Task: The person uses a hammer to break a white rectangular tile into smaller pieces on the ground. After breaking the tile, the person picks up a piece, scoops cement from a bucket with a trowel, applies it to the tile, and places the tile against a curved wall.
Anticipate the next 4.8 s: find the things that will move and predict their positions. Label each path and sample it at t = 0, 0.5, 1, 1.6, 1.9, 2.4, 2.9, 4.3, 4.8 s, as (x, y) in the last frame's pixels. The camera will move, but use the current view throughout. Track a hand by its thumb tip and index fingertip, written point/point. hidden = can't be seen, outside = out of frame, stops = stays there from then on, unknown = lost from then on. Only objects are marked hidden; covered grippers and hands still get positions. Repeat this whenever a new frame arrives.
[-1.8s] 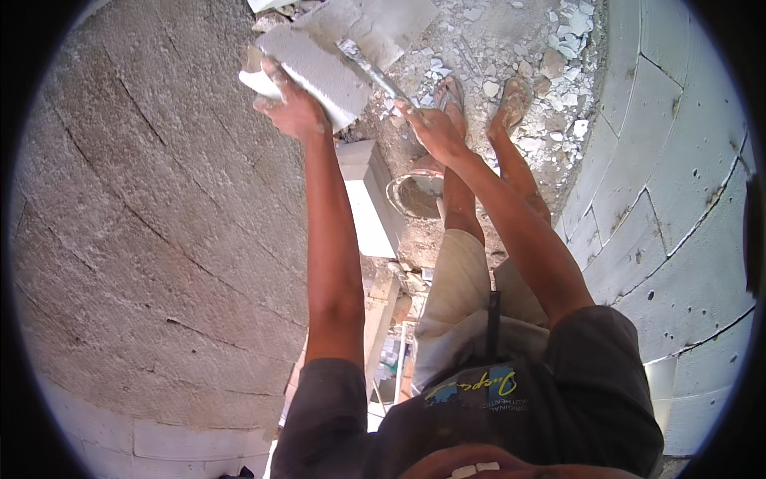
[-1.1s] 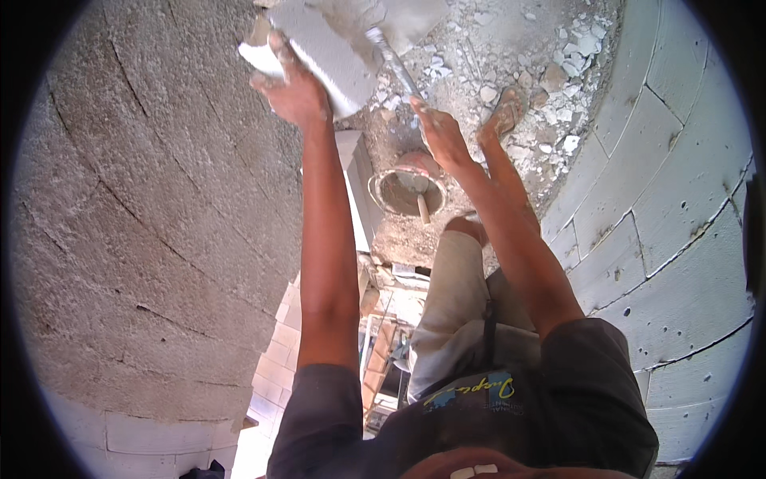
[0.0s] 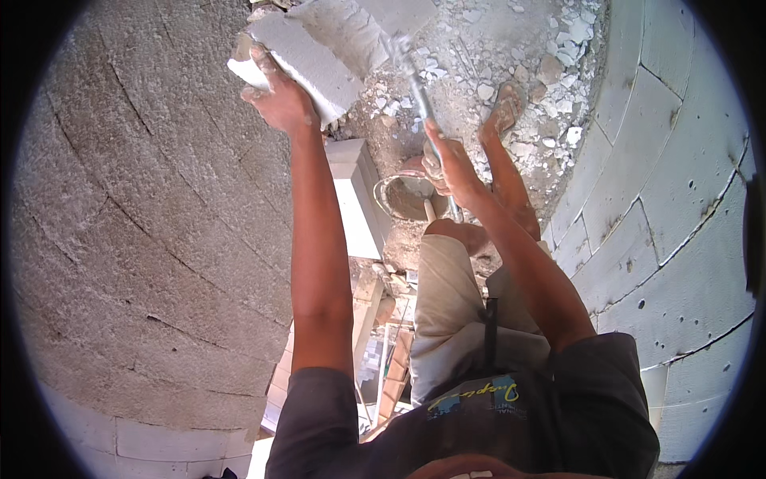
white notched concrete block: (326, 50) (322, 43) (322, 17) outside outside (347, 5) (441, 331) (619, 420) (613, 414)
metal-handled hammer: (423, 105) (401, 96) (472, 23) (453, 43) stops
left hand: (263, 50)/(256, 83) (273, 47)/(254, 80) (262, 13)/(247, 15) outside (257, 19)/outside (249, 37)/outside (227, 417)/outside (655, 414)/(679, 425) (663, 404)/(677, 417)
right hand: (427, 129)/(426, 157) (415, 114)/(413, 129) (475, 53)/(490, 39) (353, 4)/outside (360, 19)/outside (389, 43)/(426, 6) (459, 292)/(526, 268) (570, 418)/(606, 421) (567, 412)/(604, 415)

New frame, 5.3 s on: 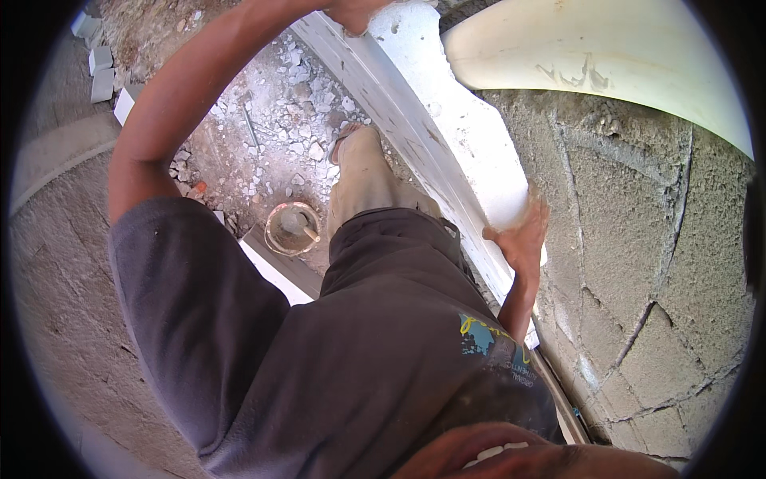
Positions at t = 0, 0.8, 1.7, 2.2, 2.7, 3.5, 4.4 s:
white notched concrete block: (461, 120) (454, 114) (453, 118) (491, 160) (485, 178) (482, 174) (478, 158)
left hand: (380, 25)/outside (381, 28)/outside (376, 27)/outside (373, 26)/outside outside outside (391, 48)/(446, 15)
right hand: (487, 232)/(531, 184) (494, 230)/(535, 177) (491, 231)/(533, 178) (502, 277)/(551, 247) (488, 250)/(504, 234) (493, 254)/(508, 236) (493, 259)/(516, 237)

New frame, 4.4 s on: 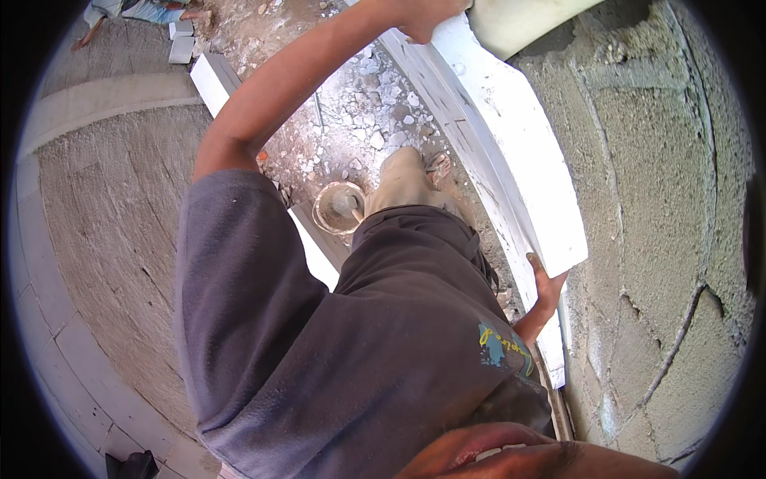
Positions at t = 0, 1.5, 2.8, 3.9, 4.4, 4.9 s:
white notched concrete block: (517, 132) (509, 100) (524, 117) (531, 160) stops
left hand: (432, 21)/outside outside (406, 28)/(405, 28) (379, 5)/outside outside outside
right hand: (530, 256)/(557, 238) (534, 248)/(565, 234) (578, 235)/(591, 243) (560, 260)/(584, 243) (508, 224)/(525, 214) (512, 220)/(529, 213)

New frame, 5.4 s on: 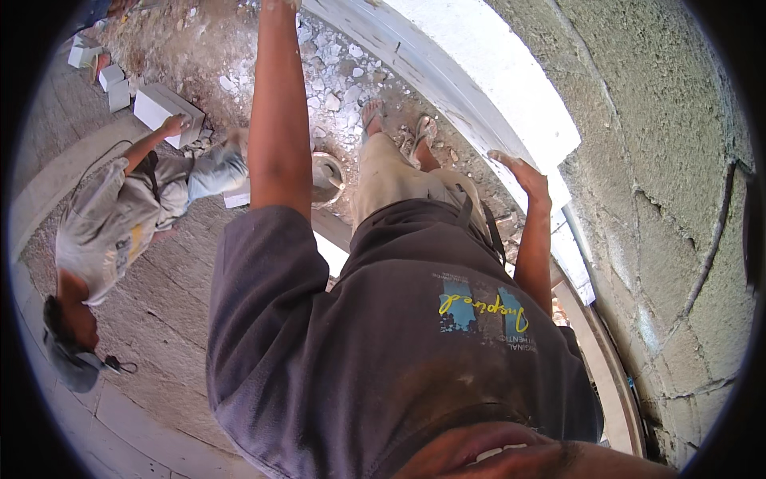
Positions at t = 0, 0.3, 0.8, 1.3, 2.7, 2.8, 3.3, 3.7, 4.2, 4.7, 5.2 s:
white notched concrete block: (485, 66) (490, 59) (458, 23) (496, 26) (296, 172) (297, 151) (335, 99) (339, 93) (315, 79) stops
mortar bucket: (326, 178) (326, 178) (326, 178) (326, 178) (326, 178) (326, 178) (326, 178) (326, 178) (332, 184) (332, 160) (299, 162)
wooden-handled trowel: (332, 182) (332, 182) (332, 182) (332, 182) (332, 182) (332, 182) (332, 182) (332, 182) (326, 177) (315, 154) (319, 147)
left hand: outside outside (425, 37)/(474, 10) (385, 14)/outside (303, 193)/(305, 147) (311, 180)/(314, 138) (323, 94)/(330, 72) (325, 86)/(322, 71) (325, 207)/(330, 208) (336, 185)/(338, 190) (298, 196)/(294, 196)
right hand: (494, 157)/(516, 138) (513, 182)/(562, 155) (516, 165)/(575, 123) (507, 149)/(559, 109) (416, 195)/(416, 150) (413, 181)/(414, 142) (393, 114)/(399, 89) (392, 95)/(396, 74) (337, 188)/(339, 180) (338, 158)/(329, 146) (344, 149)/(336, 132)

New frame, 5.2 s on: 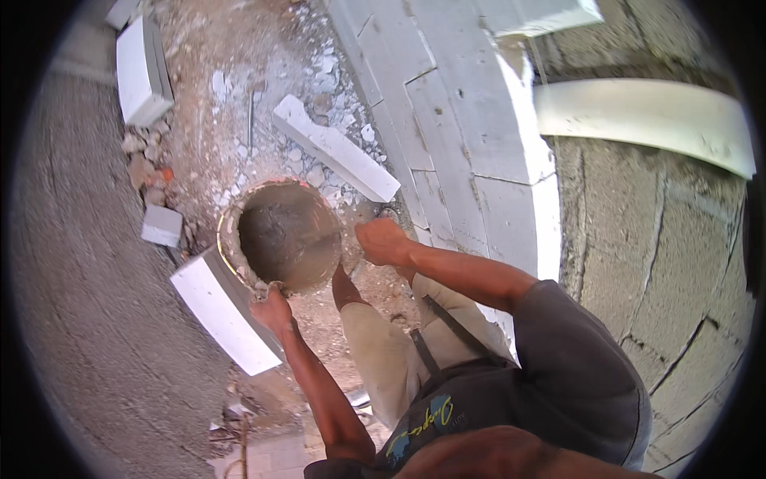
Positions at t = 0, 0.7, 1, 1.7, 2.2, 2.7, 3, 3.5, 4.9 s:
mortar bucket: (283, 237) (258, 194) (213, 213) (216, 181) (256, 163) (247, 158) (270, 127) (479, 41) (545, 160)
wooden-handled trowel: (341, 237) (576, 168) (544, 90) (591, 78) (576, 116) (549, 110) (540, 168) (668, 197) (577, 296)
left hand: (275, 284)/(264, 281) (219, 247)/(225, 243) (191, 259)/(196, 256) (189, 231)/(194, 230) (205, 198)/(198, 185) (177, 183)/(167, 147) (197, 132)/(196, 97) outside (458, 93)/(471, 53)
right hand: (365, 251)/(359, 226) (506, 162)/(489, 161) (490, 94)/(472, 99) (517, 97)/(514, 99) (502, 132)/(521, 141) (482, 130)/(507, 131) (480, 173)/(462, 173) (522, 237)/(512, 231) (455, 262)/(432, 288)

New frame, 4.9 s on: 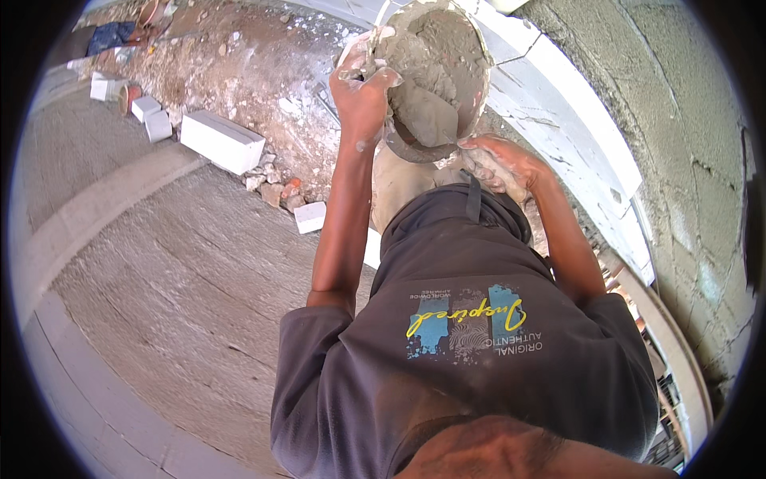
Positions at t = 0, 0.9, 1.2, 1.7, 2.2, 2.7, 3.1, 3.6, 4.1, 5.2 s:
mortar bucket: (431, 81) (403, 172) (401, 186) (414, 150) (508, 124) (526, 120) (482, 154) (473, 205) (533, 169) (502, 160)
wooden-handled trowel: (449, 138) (488, 10) (532, 37) (578, 58) (510, 159) (567, 135) (559, 59) (590, 92) (565, 143) (606, 95)
left hand: (390, 72)/(384, 44) (375, 211)/(374, 208) (376, 220)/(376, 216) (386, 174)/(371, 158) (471, 118)/(459, 85) (485, 137)/(468, 111) (457, 189)/(455, 183) (449, 238)/(450, 235) (505, 180)/(490, 149) (468, 188)/(462, 173)
right hand: (465, 140)/(465, 160) (505, 37)/(505, 26) (548, 73)/(551, 59) (573, 96)/(577, 85) (532, 177)/(527, 158) (591, 152)/(584, 152) (576, 92)/(573, 77) (592, 127)/(595, 112) (592, 171)/(585, 154) (611, 136)/(610, 121)

